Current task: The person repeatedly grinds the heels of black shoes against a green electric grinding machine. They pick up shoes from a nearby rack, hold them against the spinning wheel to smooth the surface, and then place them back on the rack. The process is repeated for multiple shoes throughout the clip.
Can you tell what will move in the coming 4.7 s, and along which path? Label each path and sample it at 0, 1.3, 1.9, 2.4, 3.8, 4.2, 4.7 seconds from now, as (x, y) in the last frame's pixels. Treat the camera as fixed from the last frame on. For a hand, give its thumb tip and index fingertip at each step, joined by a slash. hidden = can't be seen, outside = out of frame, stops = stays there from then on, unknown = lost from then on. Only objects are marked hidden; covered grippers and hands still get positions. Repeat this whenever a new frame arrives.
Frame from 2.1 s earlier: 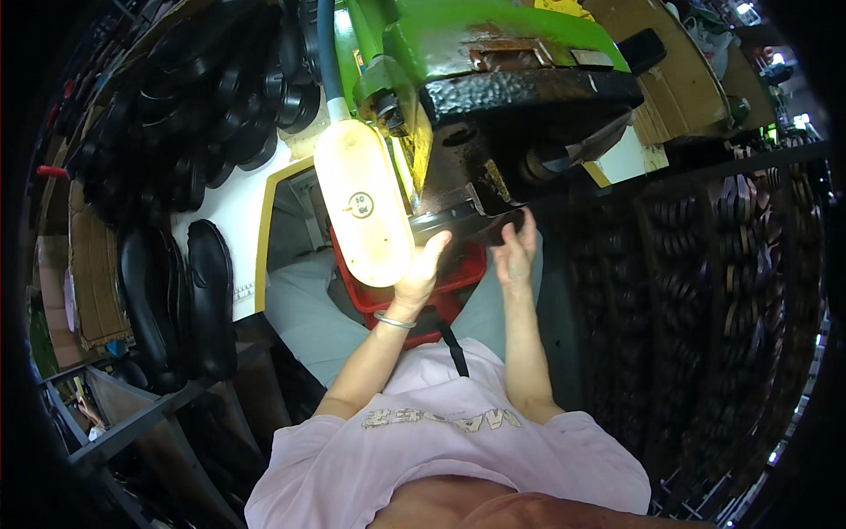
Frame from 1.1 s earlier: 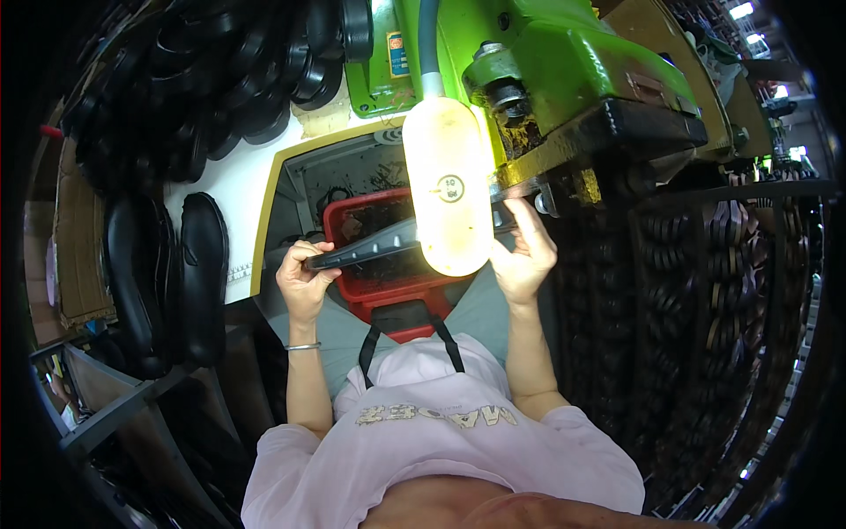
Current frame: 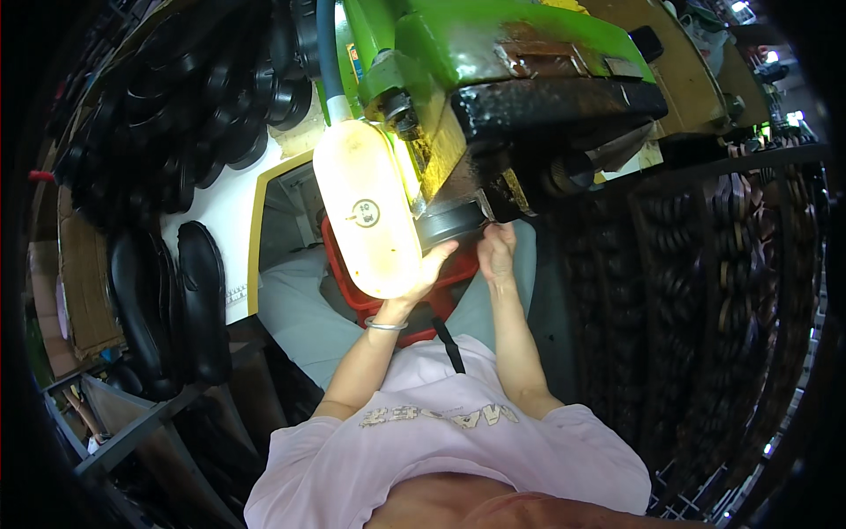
black shoe sole: (447, 227) (371, 257) (489, 171) (514, 40) hidden hidden hidden
black shoe sole: (202, 300) (202, 300) (202, 300) (198, 294) (359, 245) (365, 241) (432, 224)
left hand: (446, 241)/(422, 218) (319, 303)/(290, 290) (425, 305)/(410, 287) (228, 351)/(205, 325) (332, 272)/(316, 249) (367, 248)/(359, 234) (415, 245)/(405, 227)
right hand: (486, 226)/(493, 213) (426, 243)/(483, 173) (505, 215)/(524, 167) (537, 54)/(538, 49) (448, 216)/(478, 181) (423, 219)/(461, 187) (448, 226)/(465, 200)

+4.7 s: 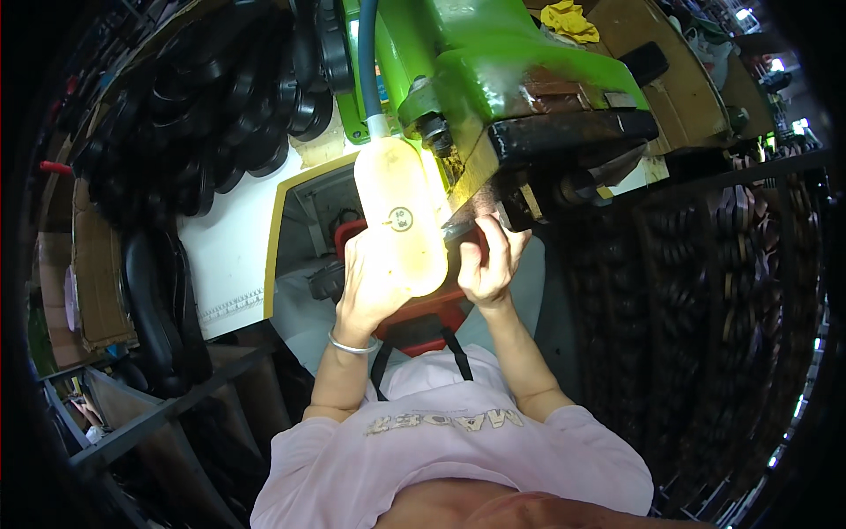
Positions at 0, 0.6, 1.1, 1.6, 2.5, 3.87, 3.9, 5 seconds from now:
black shoe sole: (447, 235) (452, 232) (456, 229) (492, 225) (423, 249) (401, 259) (399, 261) (481, 238)
left hand: (430, 255)/(421, 238) (420, 253)/(406, 241) (443, 246)/(427, 233) (450, 243)/(433, 228) (382, 276)/(364, 258) (363, 280)/(336, 271) (358, 283)/(332, 274) (456, 257)/(427, 233)
right hand: (461, 238)/(478, 214) (441, 239)/(467, 206) (459, 233)/(469, 208) (539, 219)/(565, 197) (528, 226)/(580, 186) (497, 235)/(541, 192) (491, 237)/(533, 193) (534, 235)/(547, 226)

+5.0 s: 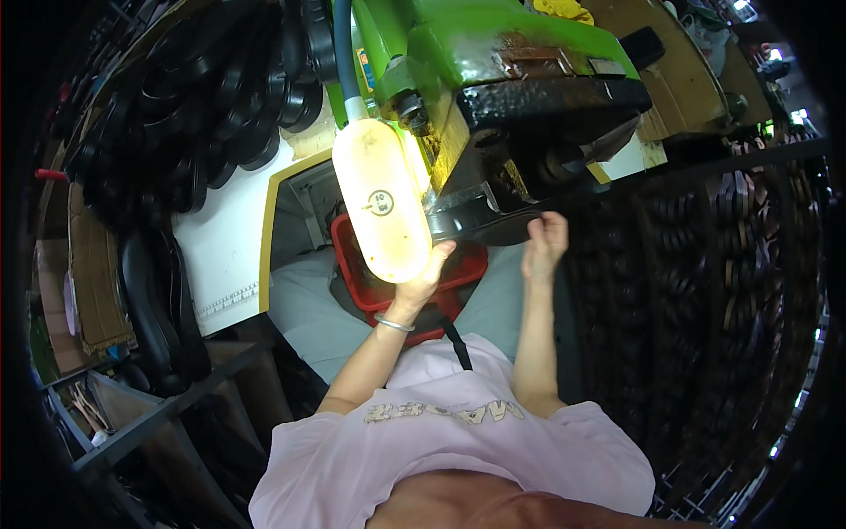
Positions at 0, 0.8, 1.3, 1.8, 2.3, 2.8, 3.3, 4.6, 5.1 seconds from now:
black shoe sole: (478, 225) (366, 258) (606, 115) (581, 66) stops
black shoe sole: (149, 309) (149, 309) (149, 309) (149, 309) (128, 328) (335, 307) (465, 219) (455, 220) (479, 219)
left hand: (453, 244)/(422, 220) (313, 294)/(294, 280) (505, 307)/(518, 289) (461, 229)/(465, 234) (210, 330)/(178, 318) (335, 353)/(306, 338) (404, 269)/(375, 233) (455, 236)/(438, 215) (428, 235)/(406, 223)
right hand: (533, 221)/(546, 212) (444, 234)/(488, 196) (630, 151)/(641, 119) (637, 100)/(652, 98) (530, 200)/(539, 184) (452, 255)/(448, 198) (524, 201)/(563, 156) (467, 226)/(470, 211) (534, 219)/(557, 198)

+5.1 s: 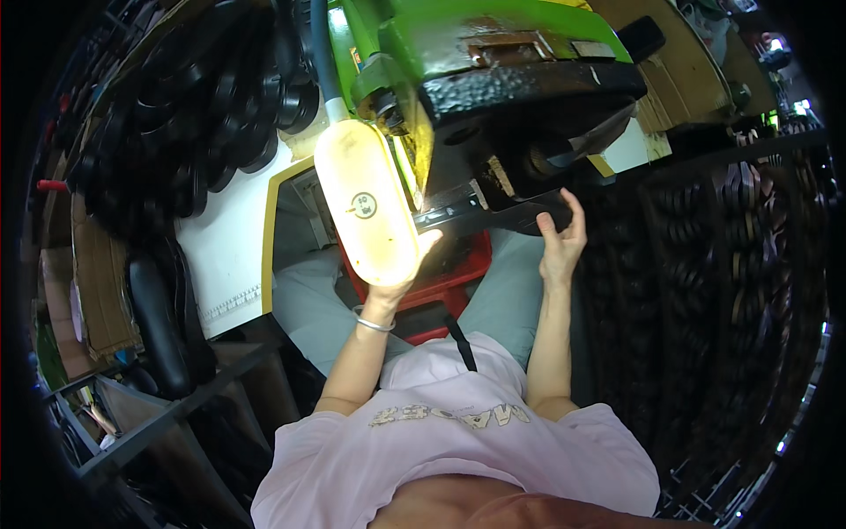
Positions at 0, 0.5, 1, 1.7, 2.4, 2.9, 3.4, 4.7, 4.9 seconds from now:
black shoe sole: (478, 216) (474, 221) (394, 235) (472, 217) (383, 239) (439, 247) (525, 98) (533, 16) (533, 16)
black shoe sole: (157, 317) (157, 317) (157, 317) (157, 317) (157, 317) (157, 317) (157, 317) (161, 328) (254, 311)
left hand: (428, 233)/(406, 222) (369, 256)/(348, 248) (370, 259)/(357, 245) (451, 239)/(420, 209) (345, 272)/(322, 253) (376, 290)/(352, 293) (441, 291)/(450, 287) (177, 387)/(164, 386) (242, 382)/(218, 360)
right hand: (536, 214)/(559, 193) (508, 220)/(540, 179) (436, 230)/(471, 187) (522, 212)/(534, 202) (472, 212)/(528, 154) (496, 223)/(549, 169) (547, 130)/(546, 101) (577, 24)/(561, 33) (582, 46)/(583, 46)

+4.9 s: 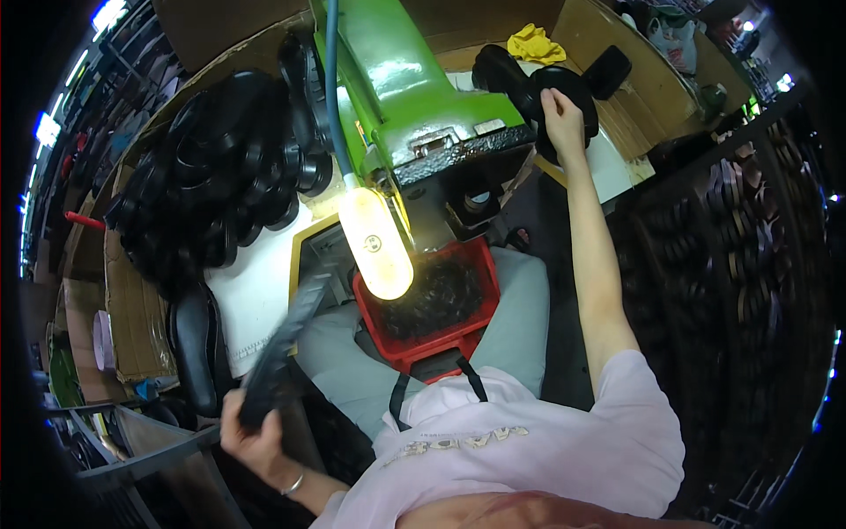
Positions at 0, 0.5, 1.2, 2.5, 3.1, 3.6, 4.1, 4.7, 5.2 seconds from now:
black shoe sole: (283, 346) (446, 257) (378, 281) (482, 240) (443, 260) (390, 290) (437, 261) (436, 265) (444, 261)
left hand: (270, 410)/(248, 389) (408, 304)/(390, 280) (345, 326)/(334, 314) (452, 267)/(434, 255) (383, 304)/(364, 294) (353, 330)/(336, 325) (417, 289)/(399, 275) (397, 298)/(380, 290) (433, 283)/(410, 261)
right hand: (549, 93)/(551, 92) (509, 242)/(534, 194) (456, 257)/(477, 223) (555, 222)/(581, 201) (509, 245)/(547, 201) (448, 280)/(472, 234) (474, 265)/(507, 217) (459, 272)/(483, 226) (439, 277)/(460, 233)

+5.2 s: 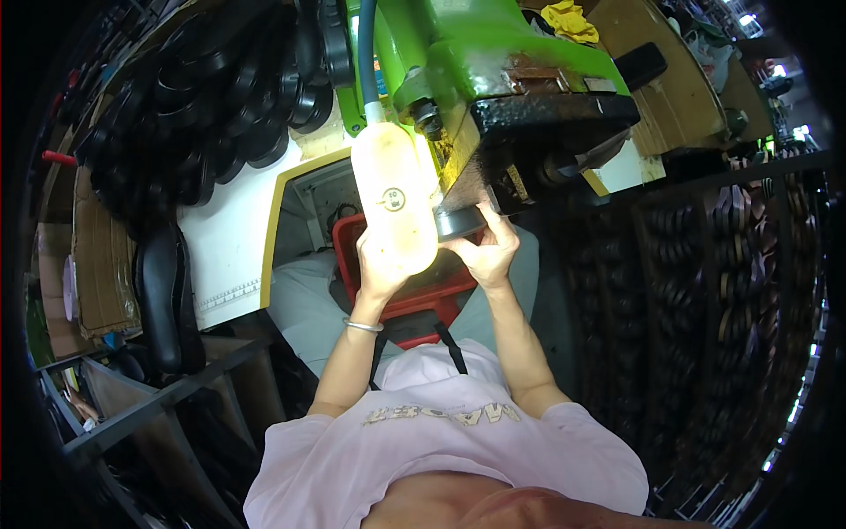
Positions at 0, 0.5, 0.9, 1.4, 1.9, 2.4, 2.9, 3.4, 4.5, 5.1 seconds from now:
black shoe sole: hidden hidden hidden (528, 54) (528, 54) (530, 58) (532, 114) (739, 214) (802, 191) hidden
black shoe sole: (452, 225) (465, 228) (486, 221) (463, 267) (630, 87) (603, 79) (610, 151) (773, 320) (813, 244) hidden
double stack of black soles: hidden hidden hidden (557, 90) (557, 90) (555, 91) (558, 147) (744, 268) (789, 219) hidden
left hand: (428, 244)/(407, 216) (451, 247)/(424, 224) (406, 253)/(379, 222) (413, 335)/(406, 330) (533, 120)/(519, 99) (544, 41)/(531, 39) (550, 126)/(542, 106) (775, 255)/(767, 179) (826, 203)/(803, 186) (309, 280)/(306, 265)
right hand: (436, 239)/(468, 195) (517, 221)/(526, 215) (557, 208)/(583, 202) (504, 263)/(535, 217) (641, 109)/(640, 93) (634, 76)/(609, 82) (635, 161)/(616, 155) (787, 336)/(781, 298) (820, 275)/(807, 247) (649, 292)/(663, 288)

